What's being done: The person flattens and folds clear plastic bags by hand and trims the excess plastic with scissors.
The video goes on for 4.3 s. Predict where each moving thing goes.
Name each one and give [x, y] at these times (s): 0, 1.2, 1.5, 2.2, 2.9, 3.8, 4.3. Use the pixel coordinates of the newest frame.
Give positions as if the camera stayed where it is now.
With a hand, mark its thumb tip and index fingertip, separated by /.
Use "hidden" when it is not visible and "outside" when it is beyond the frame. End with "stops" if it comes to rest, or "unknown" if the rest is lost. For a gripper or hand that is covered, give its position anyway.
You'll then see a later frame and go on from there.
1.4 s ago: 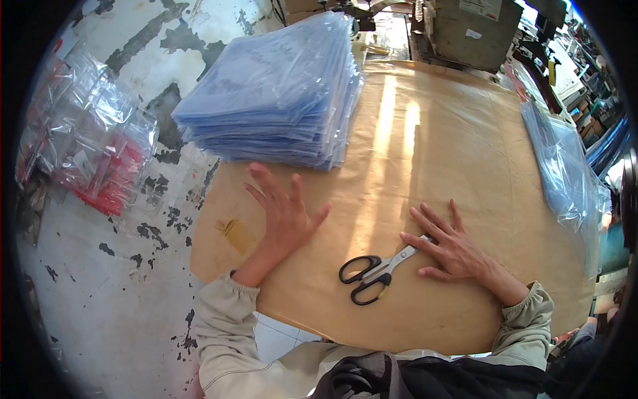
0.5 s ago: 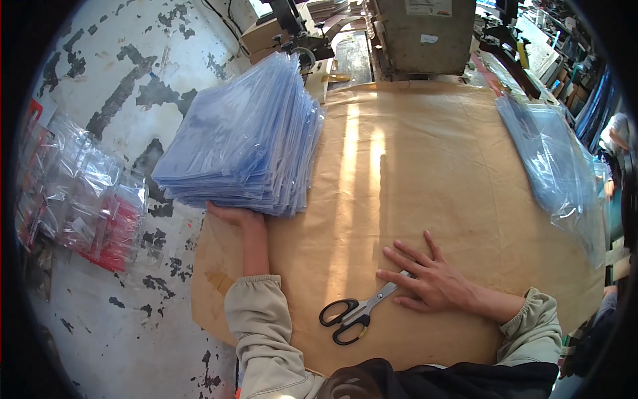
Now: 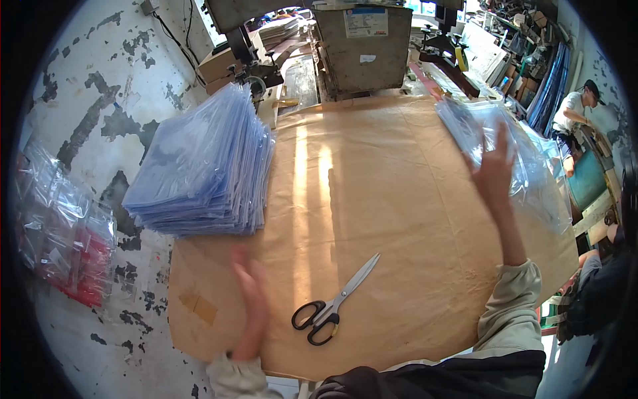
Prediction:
clear plastic bag: hidden [349, 254] [360, 237] [341, 243] [353, 240] [382, 223] [377, 225]
left hand: [254, 260]/[234, 243] [378, 329]/[390, 304] [399, 312]/[407, 278] [400, 291]/[376, 243] [421, 330]/[442, 288] [420, 324]/[425, 297] [322, 279]/[317, 258]
right hand: [469, 153]/[482, 122] [452, 203]/[448, 196] [431, 239]/[426, 228] [405, 262]/[402, 230] [426, 178]/[417, 177] [437, 139]/[437, 141] [467, 227]/[464, 210]

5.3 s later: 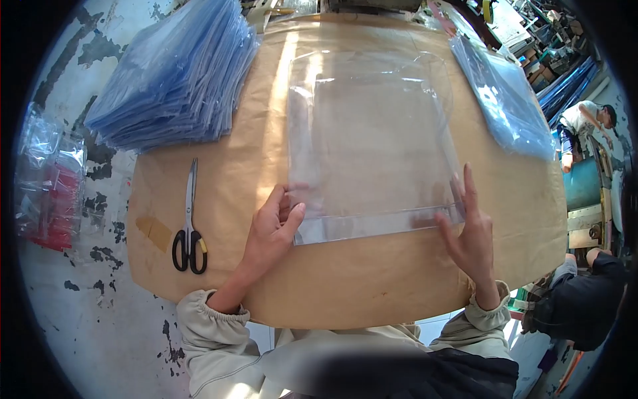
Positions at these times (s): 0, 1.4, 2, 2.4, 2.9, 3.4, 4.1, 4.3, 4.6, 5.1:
clear plastic bag: [371, 150] [376, 175] [376, 178] [380, 184] [378, 129] [392, 139] [382, 153] [378, 149] [382, 174] [377, 196]
left hand: [301, 207]/[304, 186] [359, 219]/[357, 167] [288, 103]/[285, 100] [282, 112]/[292, 97] [293, 155]/[283, 133] [344, 201]/[316, 153] [318, 215]/[342, 196] [324, 222]/[359, 192] [341, 263]/[355, 226] [292, 153]/[289, 153]
right hand: [444, 214]/[466, 167] [407, 156]/[424, 110] [423, 77]/[423, 81] [427, 83]/[420, 83] [392, 223]/[384, 145] [417, 194]/[399, 172] [412, 221]/[391, 202] [427, 220]/[411, 176] [460, 238]/[432, 198] [392, 148]/[383, 115]

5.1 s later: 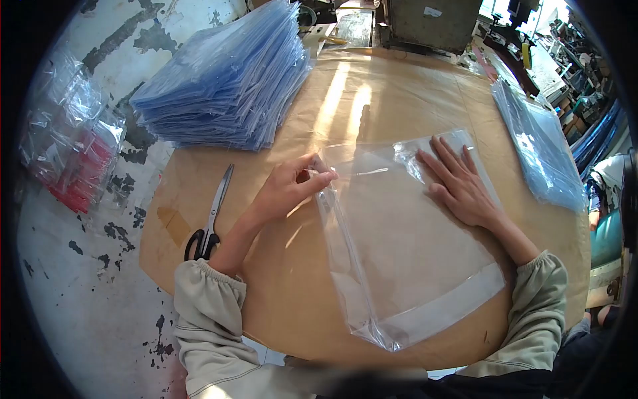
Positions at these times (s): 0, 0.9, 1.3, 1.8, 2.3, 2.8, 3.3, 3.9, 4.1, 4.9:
clear plastic bag: [409, 234] [407, 223] [417, 222] [403, 215] [430, 233] [429, 229] [431, 229] [433, 222] [433, 224] [434, 230]
left hand: [330, 177]/[327, 177] [327, 160]/[313, 123] [360, 146]/[361, 117] [336, 126]/[341, 103] [378, 125]/[387, 113] [395, 141]/[401, 118] [421, 107]/[421, 108] [409, 110]/[411, 121] [413, 113]/[418, 128] [406, 120]/[406, 124]
right hand: [430, 187]/[424, 153] [495, 155]/[487, 147] [501, 224]/[495, 216] [435, 226]/[424, 189] [406, 177]/[408, 163] [420, 169]/[419, 144] [403, 192]/[391, 159] [412, 189]/[406, 153] [404, 192]/[395, 145] [383, 199]/[378, 154]

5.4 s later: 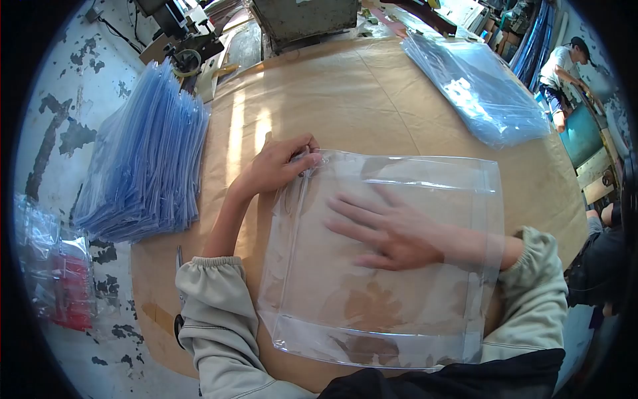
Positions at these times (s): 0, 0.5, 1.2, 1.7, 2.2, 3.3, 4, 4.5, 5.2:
clear plastic bag: [384, 259] [366, 285] [351, 272] [343, 240] [339, 257] [337, 215] [336, 211] [325, 203] [323, 219]
left hand: [318, 155]/[312, 156] [296, 187]/[283, 194] [293, 198]/[287, 189] [252, 170]/[243, 132] [314, 250]/[288, 202] [324, 201]/[308, 160] [329, 203]/[312, 156] stops
right hand: [358, 258]/[331, 224] [450, 166]/[444, 170] [432, 180]/[429, 175] [450, 151]/[459, 155] [393, 168]/[383, 141] [342, 128]/[330, 106] [345, 97]/[353, 106] [342, 88]/[347, 96] [328, 148]/[313, 116]

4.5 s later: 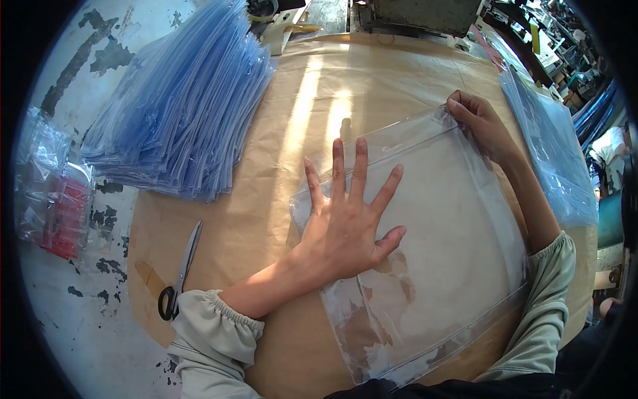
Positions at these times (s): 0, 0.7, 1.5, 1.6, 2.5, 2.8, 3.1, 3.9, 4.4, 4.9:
clear plastic bag: [414, 244] [415, 255] [389, 248] [391, 238] [381, 245] [377, 248] [377, 188] [400, 97] [410, 94] [410, 94]
clear plastic bag: hidden hidden hidden hidden hidden hidden hidden hidden [563, 156] [509, 252]
left hand: [398, 230]/[397, 169] [398, 230]/[392, 168] [373, 247]/[366, 188] [374, 244]/[366, 185] unknown
right hand: [447, 101]/[447, 112] [414, 164]/[405, 119] [388, 261]/[387, 202] [388, 248]/[385, 192] unknown

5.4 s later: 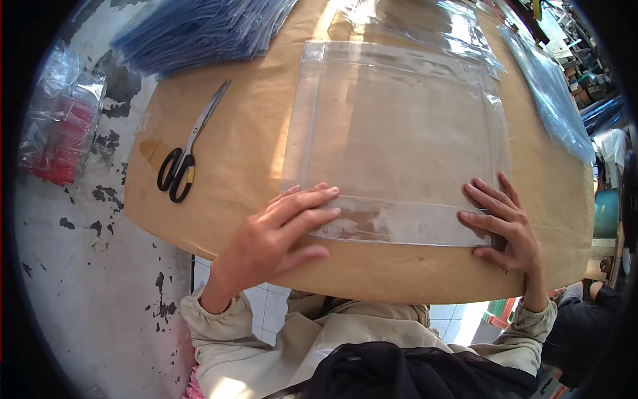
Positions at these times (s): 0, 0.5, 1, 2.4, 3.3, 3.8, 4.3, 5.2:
black-handled scissors: [188, 150] [188, 150] [188, 150] [188, 150] [192, 141] [422, 105] [431, 115] [447, 106]
clear plastic bag: [399, 143] [392, 135] [392, 127] [359, 148] [306, 163] [360, 171] [366, 144] [359, 119]
left hand: [329, 252]/[334, 215] [310, 213]/[314, 204] [317, 210]/[312, 203] [376, 185]/[372, 159] [371, 208]/[384, 170] [378, 204]/[379, 186] [375, 138]/[368, 129] [403, 118]/[393, 132]
right hand: [473, 258]/[463, 216] [493, 225]/[474, 209] [501, 176]/[491, 194] [395, 138]/[394, 159] [197, 191]/[172, 169] [467, 146]/[452, 137] [449, 148]/[447, 112] [450, 144]/[446, 119]

